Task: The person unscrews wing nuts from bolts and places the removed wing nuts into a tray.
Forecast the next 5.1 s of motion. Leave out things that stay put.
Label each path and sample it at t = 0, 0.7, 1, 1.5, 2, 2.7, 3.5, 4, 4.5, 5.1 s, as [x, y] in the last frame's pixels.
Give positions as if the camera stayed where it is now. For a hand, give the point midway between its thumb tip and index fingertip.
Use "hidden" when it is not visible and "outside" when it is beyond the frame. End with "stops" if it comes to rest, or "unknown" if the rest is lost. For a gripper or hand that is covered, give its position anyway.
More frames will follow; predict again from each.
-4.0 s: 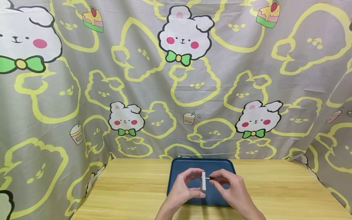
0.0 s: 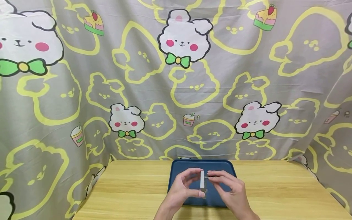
right hand: [210, 182] [214, 173] [212, 175] [212, 178] [211, 180] [210, 183] [214, 175] [213, 175] [212, 179] [211, 180]

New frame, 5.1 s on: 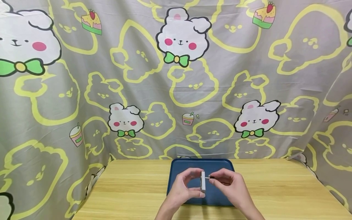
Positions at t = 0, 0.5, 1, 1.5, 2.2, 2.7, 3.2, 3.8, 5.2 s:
right hand: [211, 179] [209, 182] [211, 182] [215, 172] [211, 178] [211, 179] [210, 182] [209, 182] [211, 178]

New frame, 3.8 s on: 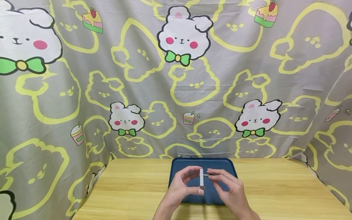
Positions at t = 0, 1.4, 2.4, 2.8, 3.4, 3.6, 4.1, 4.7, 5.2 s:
right hand: [210, 182] [212, 178] [210, 181] [211, 183] [213, 177] [215, 172] [212, 176] [212, 178] [211, 180]

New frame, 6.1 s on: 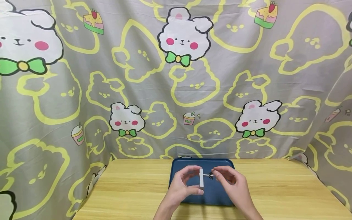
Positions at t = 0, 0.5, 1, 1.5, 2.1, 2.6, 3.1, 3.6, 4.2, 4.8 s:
right hand: [215, 172] [213, 175] [213, 178] [212, 180] [210, 181] [210, 182] [215, 175] [213, 178] [214, 180] [212, 181]

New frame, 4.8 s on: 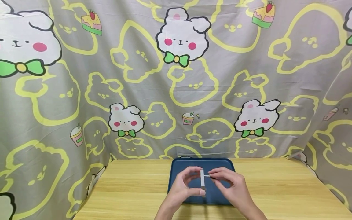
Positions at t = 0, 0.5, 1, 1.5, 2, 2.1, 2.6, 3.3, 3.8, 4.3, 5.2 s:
right hand: [211, 181] [214, 173] [213, 175] [213, 178] [212, 179] [211, 179] [210, 181] [214, 173] [213, 176] [213, 179] [210, 179]

